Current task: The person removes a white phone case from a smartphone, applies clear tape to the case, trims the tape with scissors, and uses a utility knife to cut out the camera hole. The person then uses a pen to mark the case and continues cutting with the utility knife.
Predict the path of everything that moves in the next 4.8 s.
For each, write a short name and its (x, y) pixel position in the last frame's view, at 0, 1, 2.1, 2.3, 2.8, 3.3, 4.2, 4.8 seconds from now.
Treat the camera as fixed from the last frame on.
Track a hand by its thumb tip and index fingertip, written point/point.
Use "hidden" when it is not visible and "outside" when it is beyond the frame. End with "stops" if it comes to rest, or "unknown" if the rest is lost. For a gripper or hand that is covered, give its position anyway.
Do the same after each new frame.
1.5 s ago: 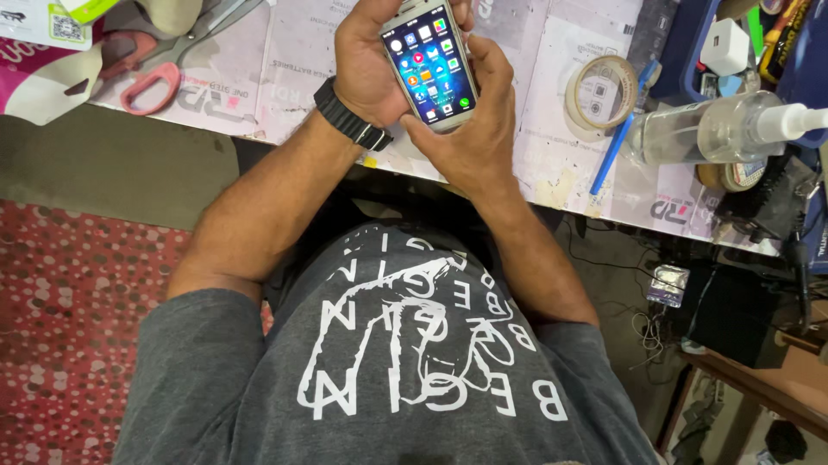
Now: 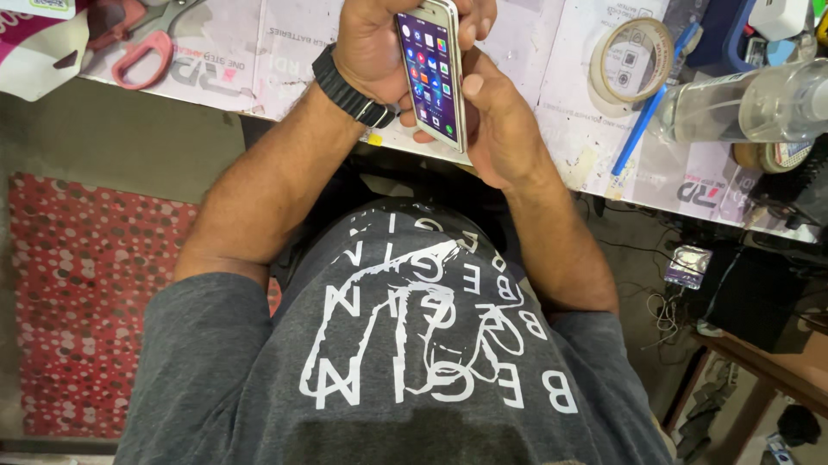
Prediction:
white smartphone: (432, 75) (442, 75) (451, 75) (451, 78) (441, 53) (466, 29) (485, 57) (485, 66)
white phone case: hidden hidden hidden hidden hidden (458, 28) (481, 54) (481, 65)
left hand: outside/(453, 15) outside/(483, 11) (462, 3)/(492, 10) outside/(491, 11) outside outside (470, 50)/outside (467, 46)/(456, 8)
right hand: (474, 74)/(427, 57) (478, 79)/(441, 41) (490, 77)/(447, 48) (491, 71)/(428, 64) (489, 69)/(446, 48) (468, 100)/(458, 8) (497, 95)/(471, 18) (510, 71)/(466, 15)

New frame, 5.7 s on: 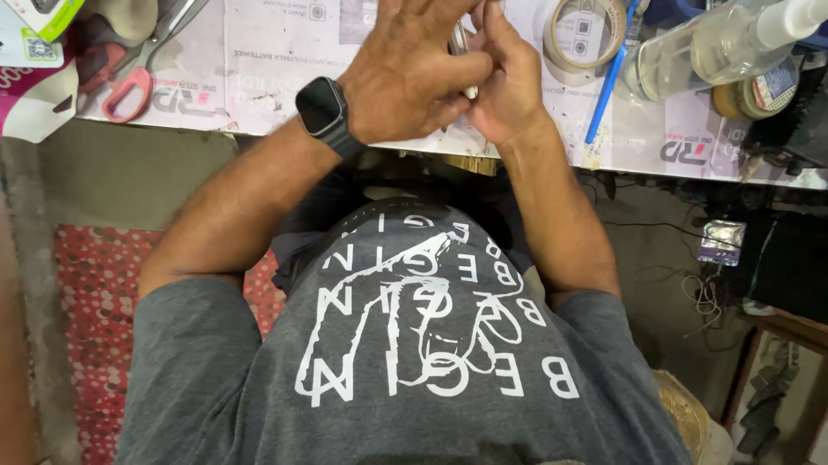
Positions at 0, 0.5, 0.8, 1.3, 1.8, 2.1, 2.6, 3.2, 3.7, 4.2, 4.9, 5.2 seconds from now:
white smartphone: (463, 54) (481, 65) (470, 53) (466, 49) (469, 46) (470, 44) (486, 17) (479, 30) (475, 43) (490, 55) (499, 63) (498, 67)
white phone case: (459, 49) (479, 68) (466, 56) (463, 51) (466, 46) (467, 44) (468, 27) (436, 20) (389, 44) (374, 49) (384, 83) (382, 85)
left hand: (455, 100)/(460, 77) (471, 116)/(464, 104) (461, 94)/outside (458, 89)/outside (460, 89)/outside (457, 93)/outside (467, 86)/outside (447, 20)/outside outside/(369, 10) outside/(344, 27) (368, 57)/(346, 8) (365, 62)/(342, 0)
right hand: (498, 6)/outside (493, 28)/(464, 23) (475, 35)/outside (472, 41)/outside (463, 59)/outside (462, 64)/outside (473, 61)/outside (509, 40)/(459, 16) (493, 39)/(468, 31) (510, 56)/(476, 59) (527, 53)/(468, 71) (530, 55)/(467, 74)

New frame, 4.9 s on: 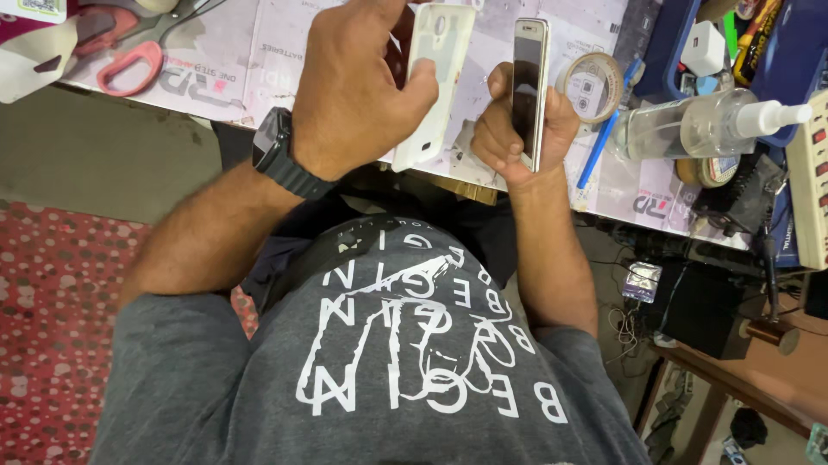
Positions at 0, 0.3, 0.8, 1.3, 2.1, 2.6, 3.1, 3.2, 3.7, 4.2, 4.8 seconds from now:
white smartphone: (530, 93) (528, 97) (525, 99) (524, 98) (518, 97) (525, 97) (519, 106) (520, 107) (520, 110) (520, 109) (509, 113)
white phone case: (436, 85) (435, 86) (440, 95) (446, 110) (451, 122) (470, 186) (467, 189) (467, 189) (465, 184) (461, 178) (457, 177)
left hand: (423, 55)/(425, 2) (420, 59)/outside (429, 63)/(430, 4) (437, 84)/(440, 21) (439, 95)/(443, 37) (462, 170)/(471, 107) (460, 169)/(473, 100) (461, 165)/(471, 99) (462, 165)/(474, 101) (459, 155)/(464, 100) (456, 152)/(464, 93)

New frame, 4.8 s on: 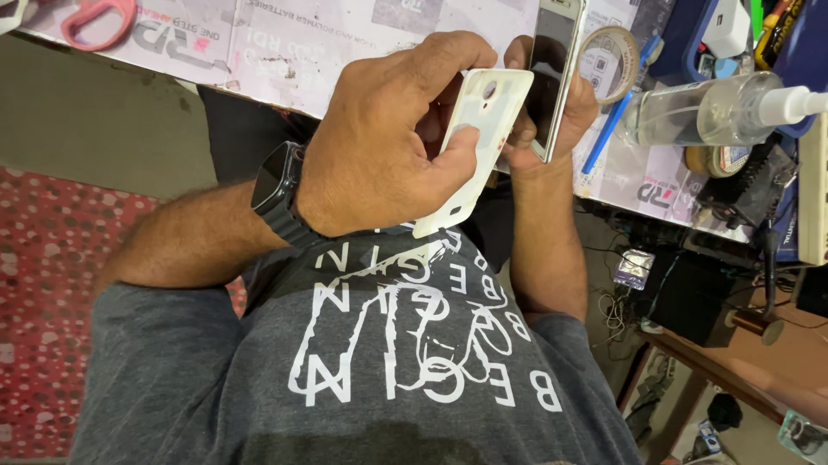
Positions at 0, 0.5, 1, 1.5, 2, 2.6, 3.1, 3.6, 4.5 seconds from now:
white smartphone: (554, 72) (550, 71) (550, 68) (525, 83) (511, 80) (547, 58) stops
white phone case: (475, 150) (463, 136) (460, 126) (443, 107) (443, 111) (432, 95) (465, 69) (462, 89) (475, 111)
left hand: (474, 123)/(490, 56) (461, 106)/(477, 52) (461, 92)/(465, 49) (442, 74)/(455, 20) (442, 82)/(449, 30) (437, 63)/(441, 15) (452, 41)/outside (453, 63)/(458, 6) (470, 98)/(475, 51)
right hand: (583, 80)/(516, 70) (581, 76)/(514, 75) (582, 73)/(519, 78) (527, 94)/(529, 62) (499, 124)/(504, 62) (489, 114)/(506, 71) (497, 100)/(516, 59) (491, 100)/(498, 78) (497, 115)/(504, 104)

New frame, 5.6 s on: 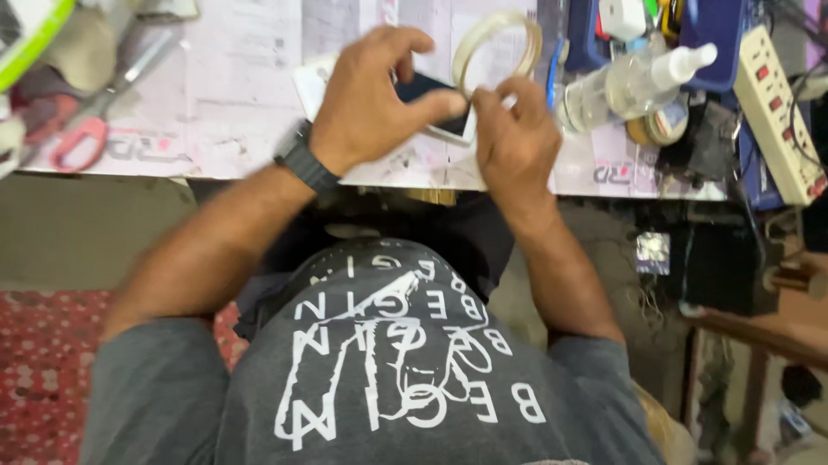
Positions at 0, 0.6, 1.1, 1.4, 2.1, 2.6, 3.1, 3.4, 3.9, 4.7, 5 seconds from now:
roll of clear tape: (498, 58) (444, 90) (431, 112) (434, 118) (416, 128) (425, 136) (435, 138) (432, 135) (433, 122) (434, 125) (436, 129)
left hand: (448, 99)/(423, 58) (408, 111)/(404, 72) (407, 124)/(396, 63) (410, 138)/(407, 101) (392, 143)/(375, 97) (402, 153)/(393, 119) (405, 153)/(398, 123) (404, 149)/(397, 120) (403, 132)/(392, 96) (400, 132)/(391, 99) (403, 141)/(395, 98)
right hand: (481, 97)/(484, 99) (463, 126)/(529, 53) (454, 128)/(464, 97) (463, 124)/(471, 96) (441, 144)/(448, 116) (454, 153)/(463, 122) (452, 149)/(463, 111) (453, 150)/(458, 117) (449, 134)/(458, 107) (450, 135)/(460, 107) (457, 135)/(464, 114)

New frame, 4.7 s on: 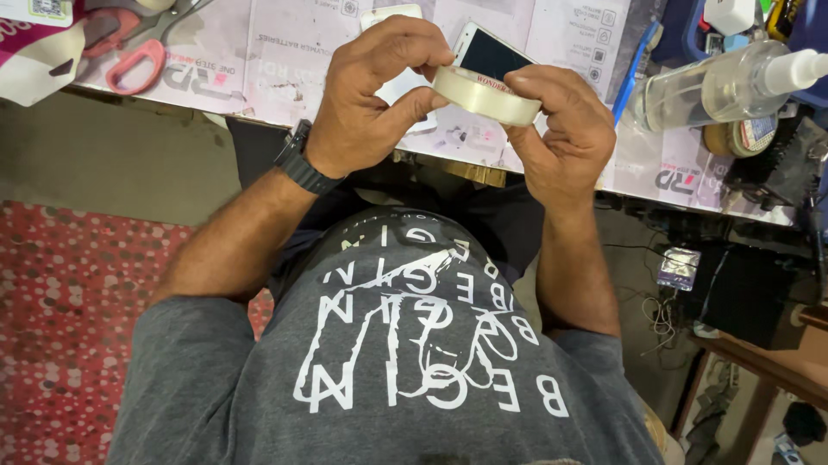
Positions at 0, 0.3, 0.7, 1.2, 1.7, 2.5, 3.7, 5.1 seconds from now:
roll of clear tape: (486, 96) (490, 99) (491, 106) (480, 102) (482, 111) (490, 119) (476, 123) (482, 130)
left hand: (448, 99)/(448, 60) (452, 108)/(456, 57) (455, 116)/(458, 78) (450, 102)/(452, 65) (450, 121)/(454, 112) (449, 118)/(439, 113) (446, 136)/(456, 131) (470, 152)/(477, 136)
right hand: (498, 110)/(515, 81) (507, 111)/(520, 87) (507, 111)/(535, 73) (496, 120)/(512, 93) (501, 121)/(508, 93) (497, 130)/(512, 104) (489, 129)/(506, 95) (489, 134)/(533, 97)

